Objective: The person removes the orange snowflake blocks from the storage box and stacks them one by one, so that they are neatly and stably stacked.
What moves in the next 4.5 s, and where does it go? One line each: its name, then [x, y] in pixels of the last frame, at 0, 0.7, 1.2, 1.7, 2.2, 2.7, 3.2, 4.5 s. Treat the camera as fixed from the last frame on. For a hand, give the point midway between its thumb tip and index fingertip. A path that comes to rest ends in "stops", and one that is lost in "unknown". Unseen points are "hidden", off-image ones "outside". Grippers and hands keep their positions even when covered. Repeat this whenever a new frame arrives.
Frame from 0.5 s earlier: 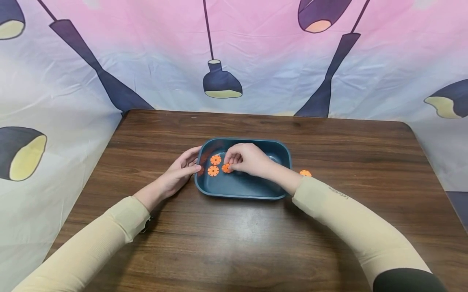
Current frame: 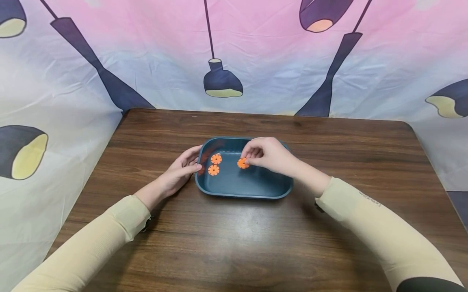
orange snowflake block: [243, 163] [280, 160] [302, 163] [308, 170] [306, 173] stops
right hand: [239, 161] [278, 157] [299, 160] [304, 165] [303, 168] [303, 170] [303, 170] [269, 155]

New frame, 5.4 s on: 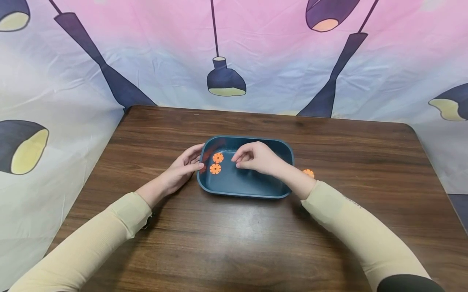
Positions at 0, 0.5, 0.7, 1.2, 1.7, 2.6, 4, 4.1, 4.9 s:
orange snowflake block: [215, 169] [215, 169] [215, 169] [215, 169] [215, 169] [218, 172] [237, 169] [243, 167] [289, 159]
right hand: [229, 164] [219, 169] [216, 170] [211, 169] [208, 170] [209, 172] [232, 167] [238, 165] [286, 155]

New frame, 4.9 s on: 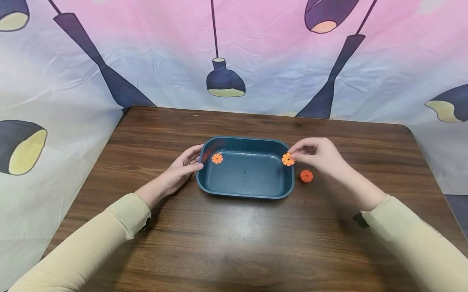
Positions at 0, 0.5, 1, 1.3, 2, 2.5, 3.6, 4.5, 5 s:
orange snowflake block: [288, 159] [307, 165] [307, 172] stops
right hand: [285, 156] [303, 161] [304, 167] [303, 169] [303, 169] [299, 158] [250, 146] [217, 162] [211, 161]

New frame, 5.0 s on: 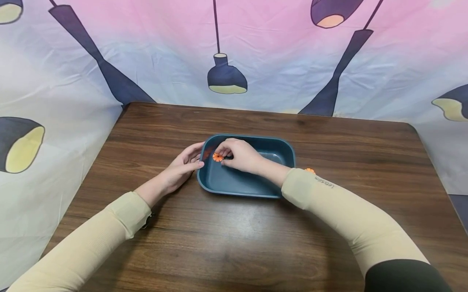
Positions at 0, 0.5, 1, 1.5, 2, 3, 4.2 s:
orange snowflake block: [218, 157] [219, 157] [219, 159] [222, 163] [228, 167] [261, 156] [314, 166]
right hand: [212, 159] [210, 155] [210, 159] [211, 164] [217, 168] [255, 153] [310, 162]

